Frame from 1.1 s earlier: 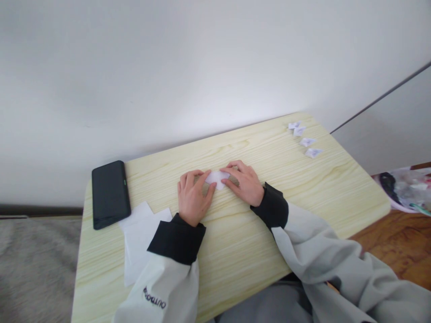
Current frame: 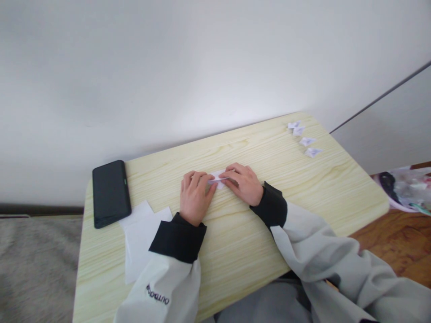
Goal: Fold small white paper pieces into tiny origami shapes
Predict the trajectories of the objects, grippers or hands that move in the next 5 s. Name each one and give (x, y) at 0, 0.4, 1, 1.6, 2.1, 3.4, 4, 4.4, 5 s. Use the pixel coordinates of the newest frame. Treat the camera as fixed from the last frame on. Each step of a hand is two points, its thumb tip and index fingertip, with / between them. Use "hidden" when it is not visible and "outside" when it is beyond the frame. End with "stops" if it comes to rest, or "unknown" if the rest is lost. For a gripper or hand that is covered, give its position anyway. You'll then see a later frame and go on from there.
small folded white paper: (218, 179) (217, 178) (218, 180) (220, 181) (221, 180) (221, 183) (223, 182) (222, 185) (221, 188)
left hand: (215, 184)/(214, 179) (215, 185)/(216, 183) (215, 183)/(211, 174) (218, 183)/(215, 180) (219, 182)/(218, 183) (215, 185)/(217, 186) (215, 189)/(221, 186) (219, 186)/(219, 185) (220, 188)/(220, 189)
right hand: (223, 181)/(220, 178) (226, 183)/(220, 179) (226, 182)/(226, 177) (226, 182)/(226, 170) (224, 180)/(224, 177) (223, 184)/(221, 183) (226, 182)/(225, 183) (223, 186)/(226, 187) (226, 188)/(230, 193)

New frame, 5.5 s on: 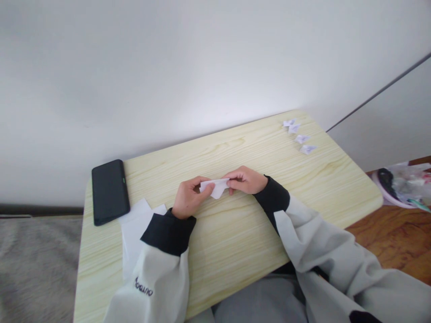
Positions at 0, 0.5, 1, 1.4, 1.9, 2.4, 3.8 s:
small folded white paper: (216, 187) (216, 185) (217, 184) (216, 181) (217, 183) (215, 181) (215, 176)
left hand: (215, 185)/(215, 186) (212, 184)/(214, 185) (207, 188)/(216, 181) (212, 183)/(215, 180) (206, 188)/(216, 186) (204, 182)/(214, 184) (205, 179)/(209, 178)
right hand: (227, 185)/(218, 188) (223, 183)/(226, 189) (224, 177)/(229, 186) (222, 178)/(228, 185) (223, 177)/(229, 186) (223, 177)/(228, 185) (229, 174)/(222, 175)

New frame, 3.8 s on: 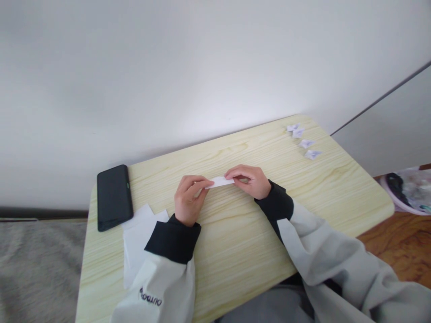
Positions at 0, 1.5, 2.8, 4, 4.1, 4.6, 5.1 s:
left hand: (209, 185)/(213, 183) (214, 185)/(215, 180) (211, 184)/(213, 179) (212, 185)/(212, 179) (212, 185)/(213, 179) (219, 189)/(217, 181) (214, 185)/(217, 182)
right hand: (233, 180)/(226, 181) (225, 179)/(226, 179) (228, 179)/(222, 180) (248, 180)/(238, 186) (247, 180)/(238, 185) (228, 181)/(224, 179) (227, 183)/(223, 180)

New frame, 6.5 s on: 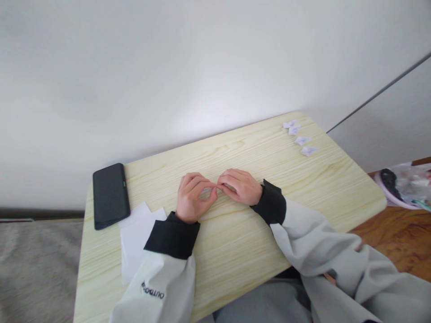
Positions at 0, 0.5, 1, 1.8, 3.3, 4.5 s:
small folded white paper: (216, 187) (215, 192) (216, 190) (230, 172) (218, 180) (217, 178)
left hand: (215, 188)/(216, 188) (215, 192)/(215, 194) (214, 190)/(213, 192) (212, 188)/(211, 192) (214, 185)/(211, 173) (216, 187)/(216, 187)
right hand: (220, 188)/(219, 187) (219, 192)/(220, 192) (221, 189)/(220, 191) (237, 171)/(236, 173) (228, 182)/(222, 181) (226, 175)/(227, 178)

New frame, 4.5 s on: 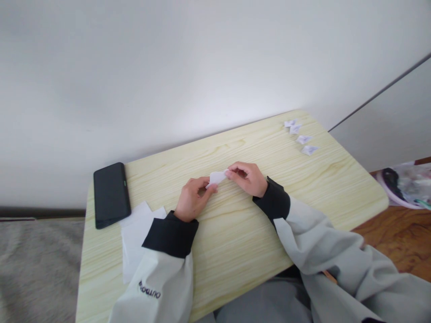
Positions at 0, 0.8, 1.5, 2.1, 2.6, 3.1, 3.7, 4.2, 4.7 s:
left hand: (216, 186)/(216, 187) (220, 189)/(214, 199) (218, 188)/(217, 199) (218, 190)/(216, 203) (216, 187)/(214, 198) (212, 181)/(212, 180) stops
right hand: (226, 174)/(227, 177) (224, 180)/(226, 186) (223, 182)/(228, 187) (222, 187)/(229, 189) (222, 186)/(225, 187) (224, 182)/(223, 184) (227, 178)/(225, 175) (226, 180)/(219, 176) (224, 181)/(218, 178)

